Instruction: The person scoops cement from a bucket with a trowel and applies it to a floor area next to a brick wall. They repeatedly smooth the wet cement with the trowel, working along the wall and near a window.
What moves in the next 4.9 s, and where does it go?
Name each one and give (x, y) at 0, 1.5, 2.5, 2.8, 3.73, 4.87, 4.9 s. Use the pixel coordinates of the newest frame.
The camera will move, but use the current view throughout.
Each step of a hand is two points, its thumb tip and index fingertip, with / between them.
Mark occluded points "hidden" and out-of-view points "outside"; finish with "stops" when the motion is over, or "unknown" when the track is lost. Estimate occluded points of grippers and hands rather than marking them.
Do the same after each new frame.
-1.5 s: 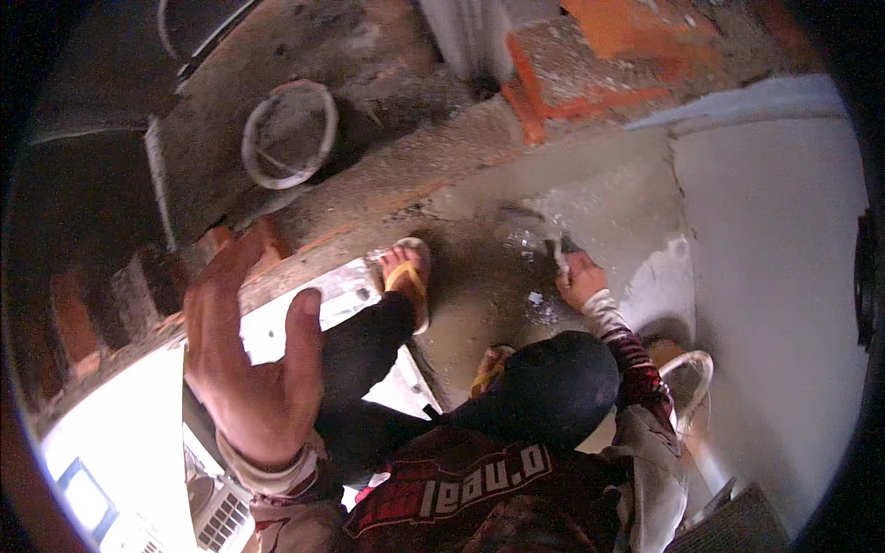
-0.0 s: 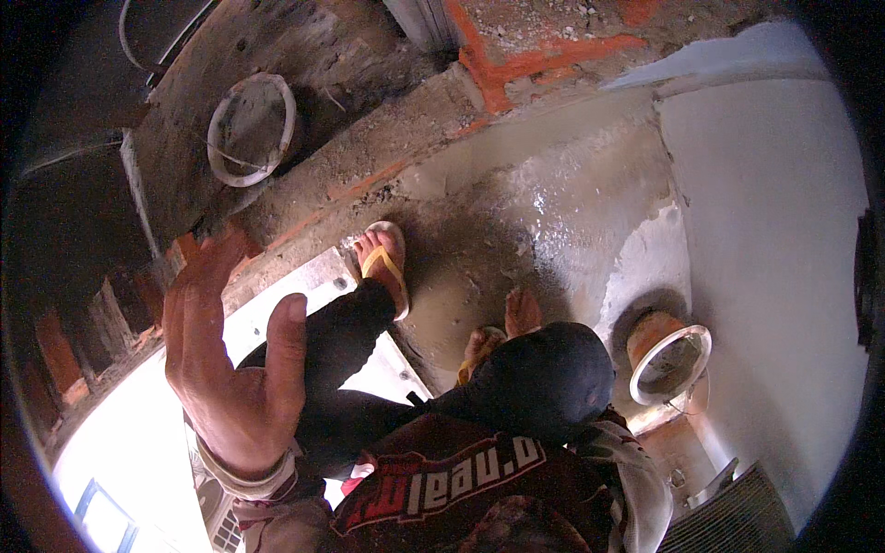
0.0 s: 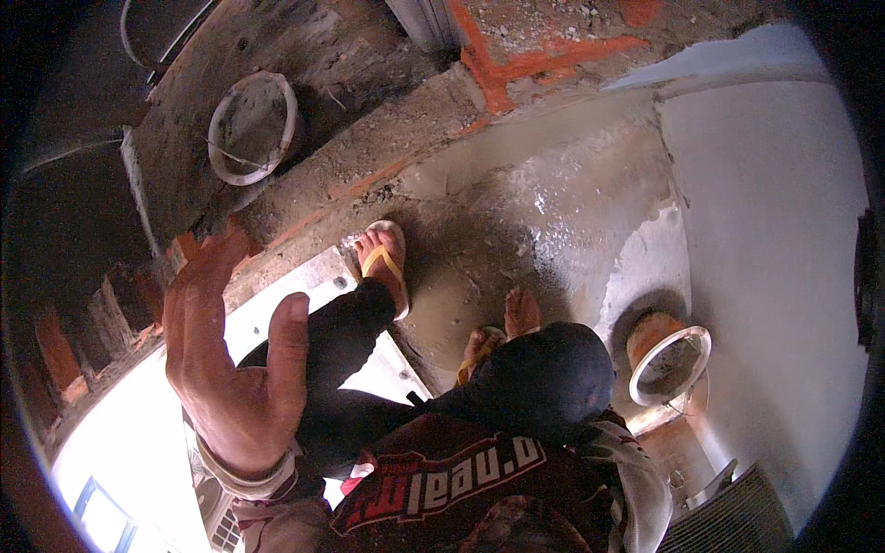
metal trowel with wooden handle: hidden (460, 276) (460, 210) (556, 248) (515, 224) (473, 163) (474, 163)
left hand: (283, 298)/(235, 240) (307, 305)/(255, 247) (305, 378)/(271, 336) (307, 380)/(271, 335) (310, 385)/(276, 342) (321, 373)/(290, 332) (322, 372)/(291, 330)
right hand: (514, 293)/(512, 294) (466, 249)/(468, 252) (478, 237)/(473, 218) (565, 259)/(557, 246) (533, 241)/(531, 222) (492, 180)/(492, 163) (494, 180)/(494, 163)

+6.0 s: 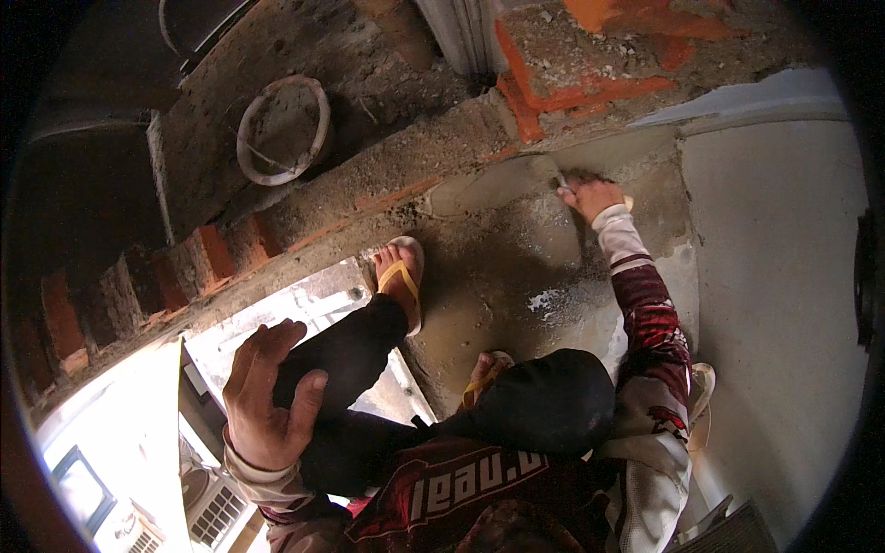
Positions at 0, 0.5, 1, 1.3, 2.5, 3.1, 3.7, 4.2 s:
metal trowel with wooden handle: (552, 177) (496, 222) (504, 193) (554, 183) (569, 185) (647, 175) (535, 213) (704, 301)
left hand: (318, 374)/(293, 335) (324, 367)/(299, 327) (308, 366)/(285, 330) (312, 367)/(290, 330) (307, 358)/(291, 322) (307, 359)/(289, 325) (305, 351)/(291, 317) (308, 335)/(298, 299)
right hand: (561, 193)/(574, 187) (509, 239)/(514, 225) (518, 213)/(528, 206) (563, 200)/(577, 197) (575, 201)/(584, 197) (652, 201)/(661, 202) (552, 234)/(561, 224) (693, 328)/(700, 335)

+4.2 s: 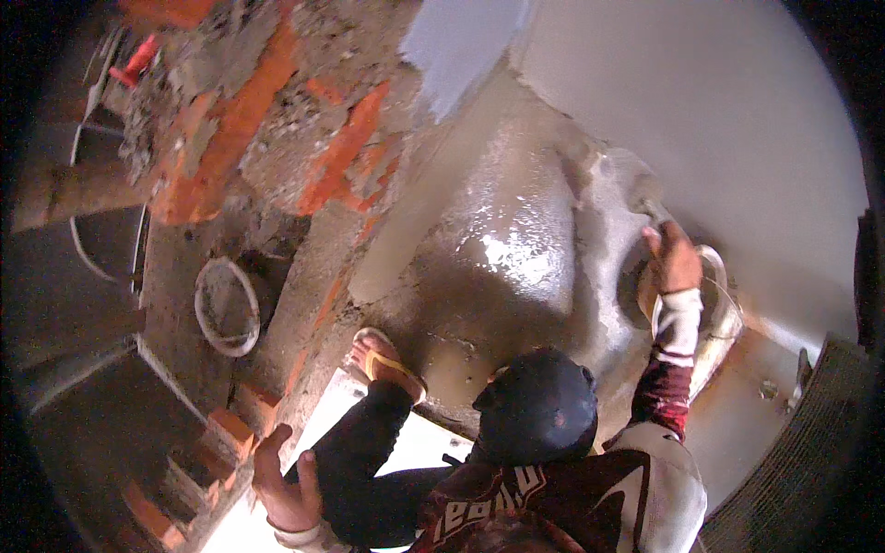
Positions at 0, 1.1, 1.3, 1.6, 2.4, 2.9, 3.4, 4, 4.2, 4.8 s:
metal trowel with wooden handle: (640, 198) (677, 288) (660, 299) (656, 282) (644, 276) (649, 287) (659, 290) (478, 222) (499, 172) (458, 185)
white-rimmed bucket of cement: (702, 301) (683, 295) (678, 289) (655, 267) stops
left hand: (301, 455)/(282, 435) (297, 423)/(272, 405) (312, 424)/(285, 396) (305, 423)/(277, 403) (303, 421)/(289, 402) (306, 423)/(289, 402) (301, 424)/(283, 402) (301, 443)/(282, 427) stops
right hand: (647, 232)/(662, 230) (666, 310)/(670, 310) (650, 319)/(659, 314) (662, 315)/(670, 318) (653, 302)/(644, 313) (653, 313)/(648, 320) (665, 321)/(660, 328) (471, 230)/(480, 226) (502, 204)/(503, 205) (467, 188)/(458, 193)

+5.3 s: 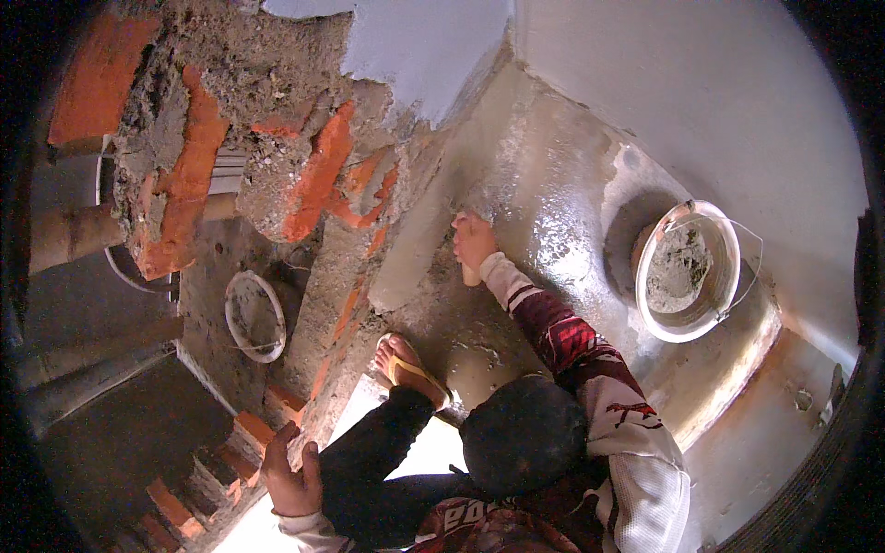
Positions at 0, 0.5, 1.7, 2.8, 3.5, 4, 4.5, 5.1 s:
metal trowel with wooden handle: (458, 216) (480, 175) (691, 278) (687, 295) (517, 151) (522, 119) (492, 136) (463, 183)
left hand: (309, 444)/(293, 430) (307, 444)/(292, 429) (303, 434)/(289, 417) (310, 419)/(297, 405) (308, 434)/(292, 418) (301, 440)/(281, 419) (298, 442)/(273, 419) (299, 436)/(286, 422)
right hand: (459, 220)/(453, 225) (488, 179)/(483, 189) (709, 334)/(713, 322) (697, 336)/(691, 343) (506, 163)/(519, 158) (529, 142)/(532, 145) (497, 141)/(498, 151) (464, 194)/(471, 201)

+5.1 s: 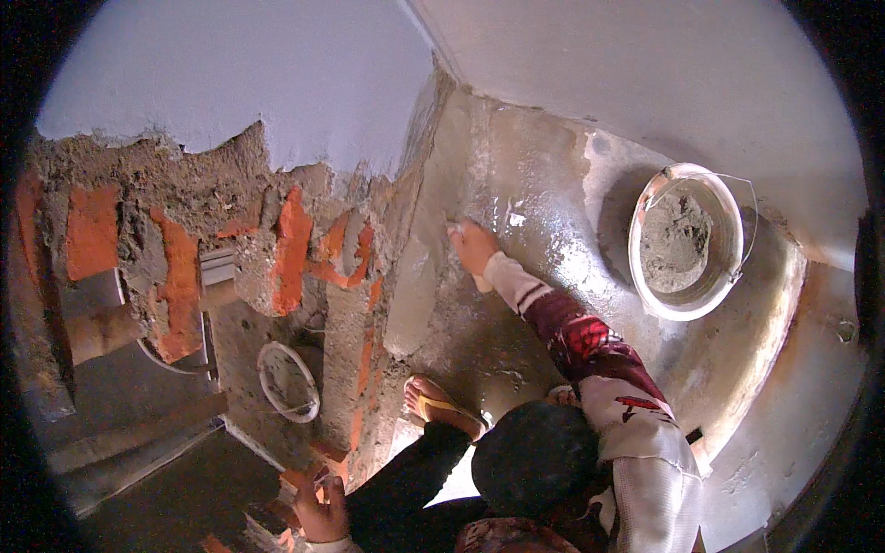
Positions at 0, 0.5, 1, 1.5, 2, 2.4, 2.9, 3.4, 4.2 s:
metal trowel with wooden handle: (448, 218) (468, 157) (448, 218) (454, 259) (428, 290) (665, 255) (678, 263) (688, 267) (476, 265)
left hand: (334, 482)/(321, 471) (336, 482)/(322, 470) (330, 476)/(320, 467) (331, 471)/(318, 461) (332, 469)/(319, 457) (327, 473)/(321, 459) (331, 464)/(323, 450) (339, 461)/(325, 446) (341, 478)/(321, 464)
right hand: (451, 229)/(461, 233) (473, 156)/(478, 170) (449, 224)/(458, 230) (451, 273)/(460, 260) (442, 322)/(452, 316) (698, 317)/(699, 295) (693, 280)/(701, 279) (706, 311)/(703, 318) (495, 300)/(501, 289)

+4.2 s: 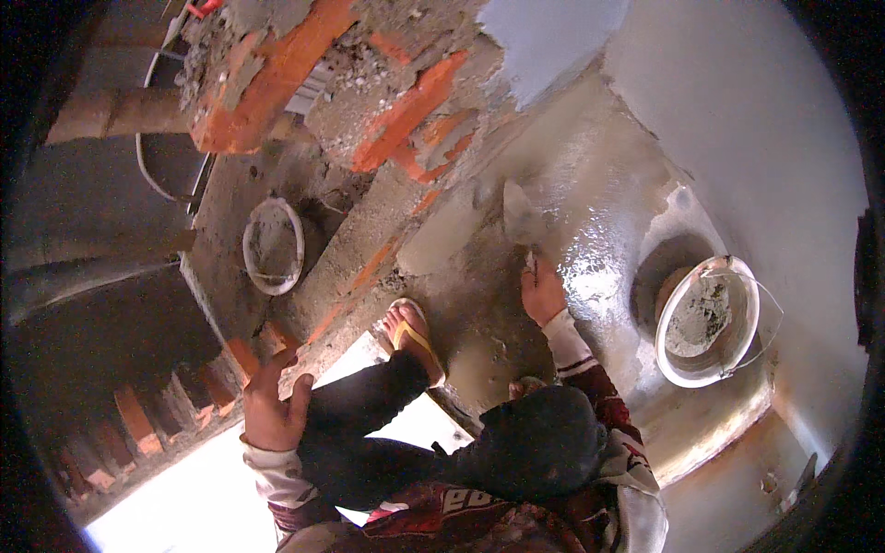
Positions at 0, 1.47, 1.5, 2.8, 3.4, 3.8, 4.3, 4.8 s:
metal trowel with wooden handle: (521, 228) (529, 198) (521, 204) (556, 156) (496, 223) (454, 251) (415, 290) (469, 239)
left hand: (305, 377)/(289, 352) (300, 389)/(285, 368) (300, 391)/(285, 370) (292, 400)/(279, 380) (295, 390)/(282, 370) stops
right hand: (522, 269)/(531, 262) (531, 204)/(527, 205) (523, 209)/(519, 209) (563, 160)/(553, 171) (497, 227)/(497, 233) (455, 261)/(457, 269) (422, 315)/(431, 313) (493, 257)/(502, 248)

